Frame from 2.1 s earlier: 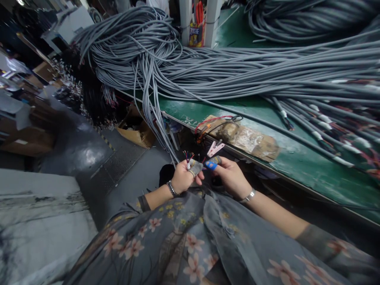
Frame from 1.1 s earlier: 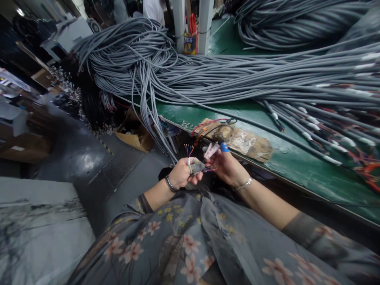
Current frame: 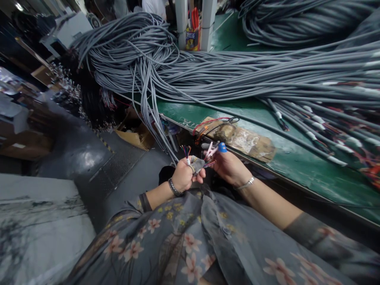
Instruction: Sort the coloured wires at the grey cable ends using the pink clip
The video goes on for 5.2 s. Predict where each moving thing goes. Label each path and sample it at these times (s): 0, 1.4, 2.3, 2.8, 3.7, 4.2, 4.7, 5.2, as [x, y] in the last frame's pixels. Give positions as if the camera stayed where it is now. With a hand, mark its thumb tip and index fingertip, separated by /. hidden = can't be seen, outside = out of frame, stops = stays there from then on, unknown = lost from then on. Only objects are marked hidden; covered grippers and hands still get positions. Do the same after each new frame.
grey cable bunch with coloured wire ends: [189, 161] [190, 163] [197, 173] [189, 167] [186, 166] [187, 166] [186, 165] [186, 159]
left hand: [207, 160]/[199, 166] [205, 159]/[200, 166] [214, 178]/[203, 181] [205, 165]/[199, 174] [201, 164]/[197, 172] [203, 164]/[198, 172] [201, 162]/[196, 170] [204, 162]/[198, 167]
right hand: [217, 142]/[207, 150] [218, 140]/[206, 146] [203, 171]/[209, 172] [205, 169]/[208, 169] [200, 164]/[203, 168] [200, 163]/[205, 166] [202, 164]/[207, 168] [217, 144]/[210, 156]

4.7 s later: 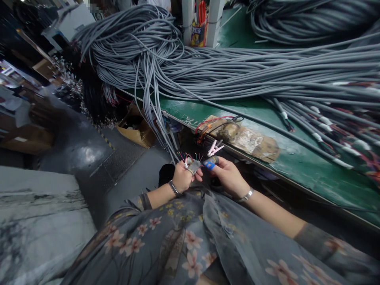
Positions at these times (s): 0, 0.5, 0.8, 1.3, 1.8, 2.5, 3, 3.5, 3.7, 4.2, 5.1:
grey cable bunch with coloured wire ends: [187, 163] [188, 157] [190, 155] [189, 158] [188, 160] [187, 162] [188, 157] [189, 158] [188, 159] [190, 161] [194, 168]
left hand: [202, 161]/[197, 169] [206, 160]/[200, 165] [206, 159]/[202, 164] [206, 163]/[199, 168] [206, 160]/[201, 166] [205, 161]/[200, 167] [205, 158]/[199, 162] [206, 159]/[199, 163] [206, 159]/[200, 165] [207, 160]/[202, 169] [211, 171]/[201, 176]
right hand: [203, 162]/[208, 167] [220, 143]/[212, 155] [221, 139]/[207, 150] [226, 137]/[212, 149] [221, 142]/[212, 152] [224, 139]/[211, 149] [219, 142]/[210, 149] [217, 141]/[210, 144] [221, 139]/[210, 147] [219, 142]/[211, 149] [210, 164]/[209, 169]

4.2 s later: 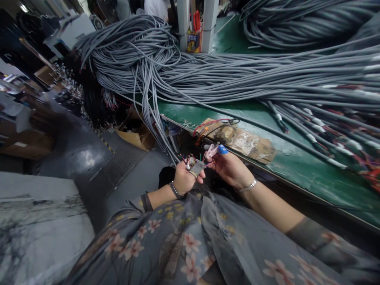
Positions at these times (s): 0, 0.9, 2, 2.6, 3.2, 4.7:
left hand: [205, 162]/[201, 171] [209, 173]/[200, 179] [208, 171]/[202, 179] [200, 164]/[197, 171] [206, 164]/[204, 171] [208, 162]/[204, 170]
right hand: [216, 144]/[209, 152] [208, 166]/[208, 171] [200, 167]/[204, 169] [200, 165]/[207, 168] [216, 148]/[208, 153] [217, 142]/[208, 149]

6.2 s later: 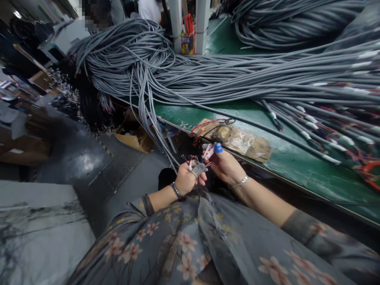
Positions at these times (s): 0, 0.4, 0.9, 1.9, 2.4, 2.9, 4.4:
left hand: [206, 163]/[203, 171] [203, 167]/[201, 175] [206, 170]/[203, 178] [205, 168]/[203, 178] [208, 170]/[202, 180] [203, 167]/[199, 176] [209, 169]/[201, 178]
right hand: [214, 143]/[206, 149] [215, 151]/[206, 159] [208, 166]/[205, 167] [205, 165]/[204, 165] [202, 167]/[204, 161] [203, 161]/[207, 159] [209, 163]/[207, 166]

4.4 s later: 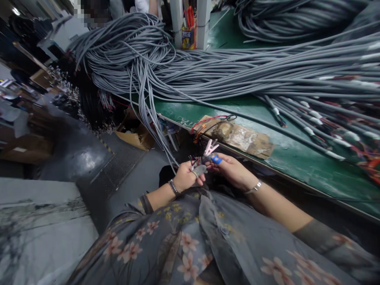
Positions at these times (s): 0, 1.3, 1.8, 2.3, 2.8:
grey cable bunch with coloured wire ends: [193, 165] [190, 166] [189, 167] [186, 158] [189, 161]
left hand: [210, 166]/[201, 175] [207, 165]/[201, 175] [205, 164]/[201, 175] [203, 157]/[202, 165] [206, 160]/[202, 168]
right hand: [210, 159]/[207, 163] [199, 162]/[204, 164] [200, 163]/[205, 165] [216, 140]/[206, 150] [214, 139]/[208, 148]

